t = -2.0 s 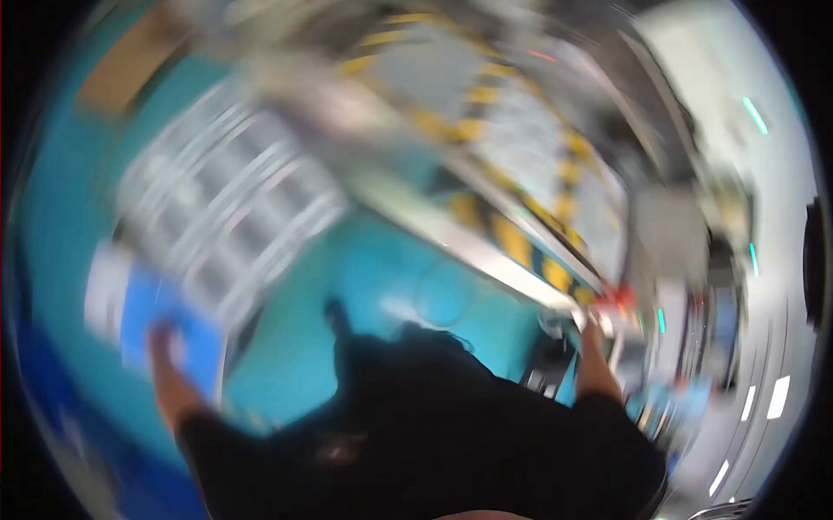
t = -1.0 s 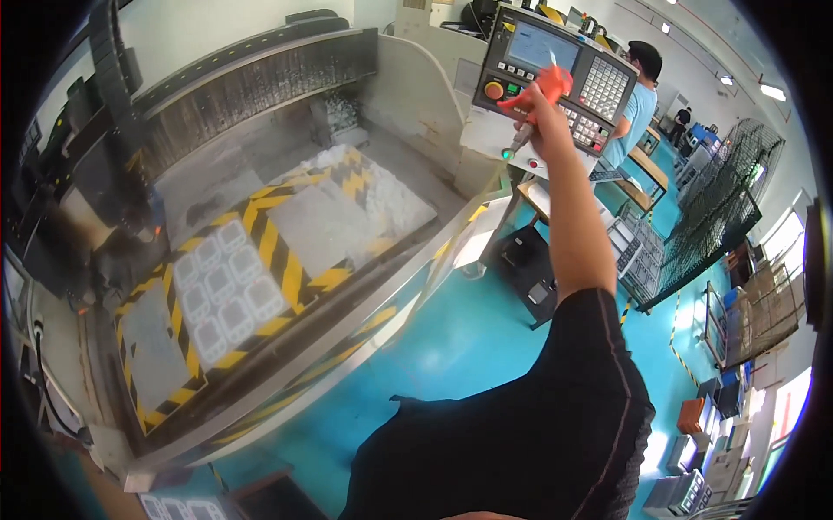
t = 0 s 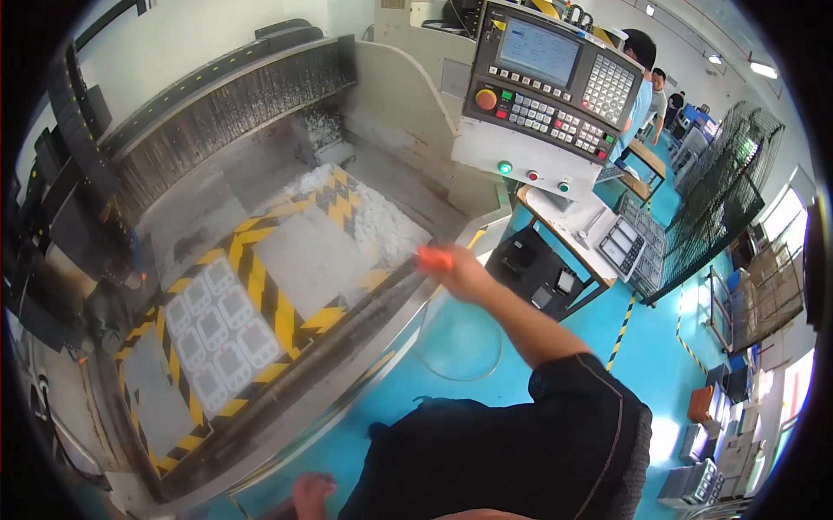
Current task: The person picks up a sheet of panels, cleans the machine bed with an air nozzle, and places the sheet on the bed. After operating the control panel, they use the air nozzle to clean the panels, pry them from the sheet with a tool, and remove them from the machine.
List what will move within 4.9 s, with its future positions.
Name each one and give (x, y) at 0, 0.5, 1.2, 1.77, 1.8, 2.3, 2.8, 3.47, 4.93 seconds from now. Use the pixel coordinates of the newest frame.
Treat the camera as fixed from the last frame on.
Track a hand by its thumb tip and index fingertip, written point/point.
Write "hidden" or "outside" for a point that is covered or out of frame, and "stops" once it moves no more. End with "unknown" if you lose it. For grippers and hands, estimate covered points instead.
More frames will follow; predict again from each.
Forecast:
red air blow gun with metal nozzle: (435, 260) (440, 264) (440, 264) (440, 264) (440, 264) (440, 264) (440, 264) (424, 267) (429, 280)
small slim metal tool: hidden (367, 319) (423, 240) (488, 42) (486, 41) (482, 41) hidden hidden hidden
left hand: (322, 483)/(321, 478) (362, 327)/(359, 310) (401, 244)/(398, 241) (414, 361)/(413, 340) (411, 364)/(409, 346) (393, 379)/(395, 369) (385, 401)/(382, 386) outside/(302, 435) outside/(598, 505)
right hand: (425, 274)/(430, 254) (374, 334)/(359, 310) (425, 247)/(424, 225) (488, 46)/(493, 41) (486, 45)/(491, 40) (483, 44)/(487, 42) (457, 98)/(468, 77) (430, 248)/(421, 244) (417, 247)/(413, 247)

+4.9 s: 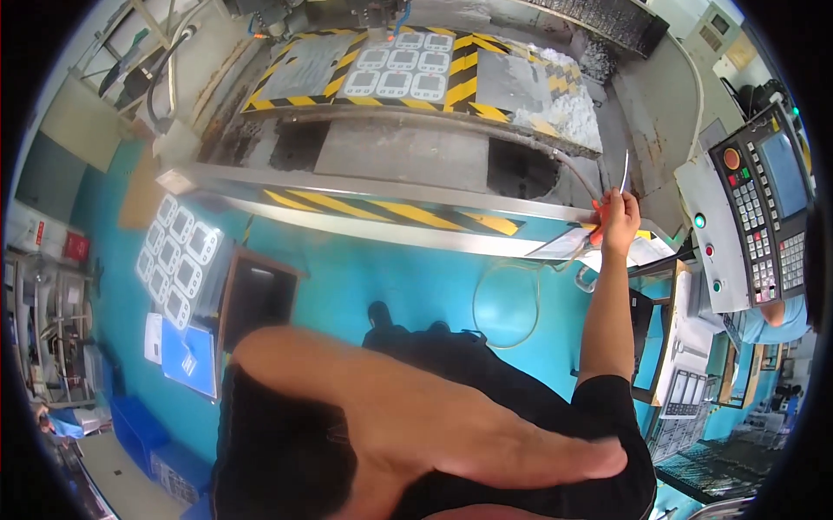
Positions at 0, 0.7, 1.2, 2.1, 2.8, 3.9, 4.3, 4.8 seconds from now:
left hand: outside/(603, 466) outside/(636, 500) outside/(637, 499) outside/(624, 474) outside/(613, 483) (369, 349)/(370, 345) (356, 326)/(357, 328) (358, 353)/(358, 355)

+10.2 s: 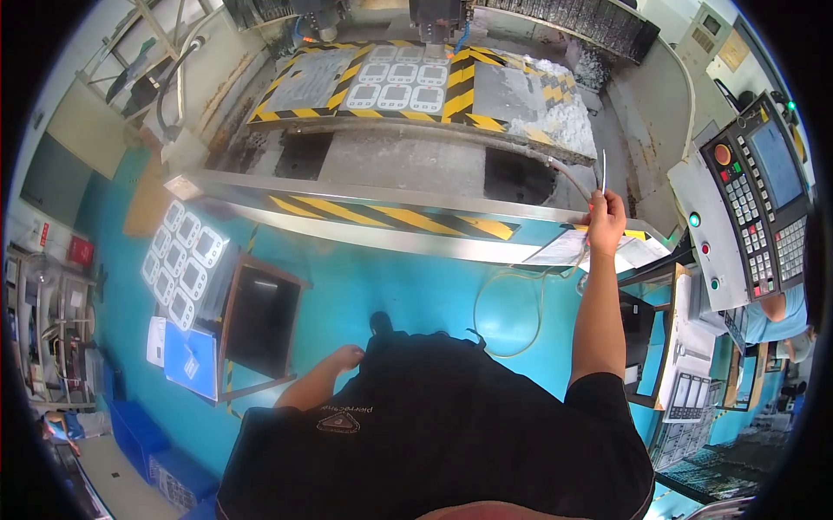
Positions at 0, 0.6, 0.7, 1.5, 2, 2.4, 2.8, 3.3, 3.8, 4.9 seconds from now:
left hand: (362, 354)/(365, 354) (362, 354)/(364, 354) (362, 354)/(364, 354) (362, 354)/(364, 354) (362, 353)/(365, 354) (362, 354)/(366, 354) (361, 353)/(364, 353) (360, 355)/(364, 355) (361, 356)/(364, 356) (293, 170)/(285, 175)

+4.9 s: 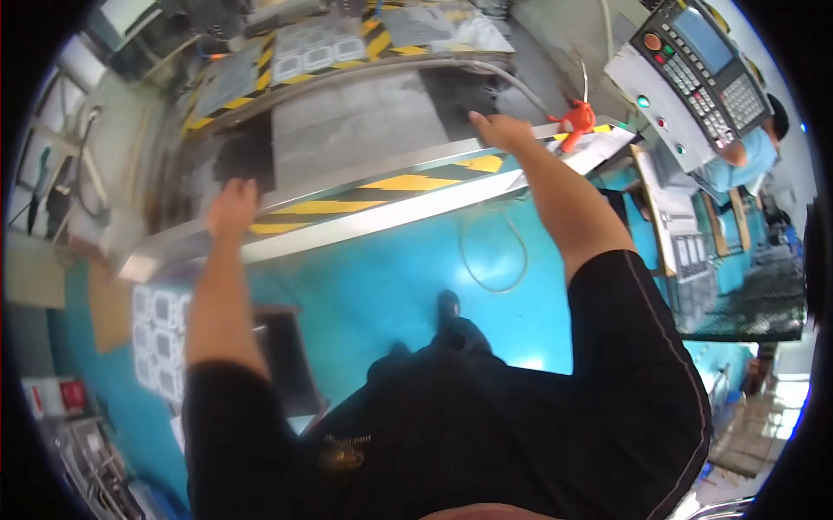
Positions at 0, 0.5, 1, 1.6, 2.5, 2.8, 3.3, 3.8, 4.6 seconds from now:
right hand: (472, 115)/(490, 127) (488, 98)/(503, 107) (496, 115)/(505, 114) stops

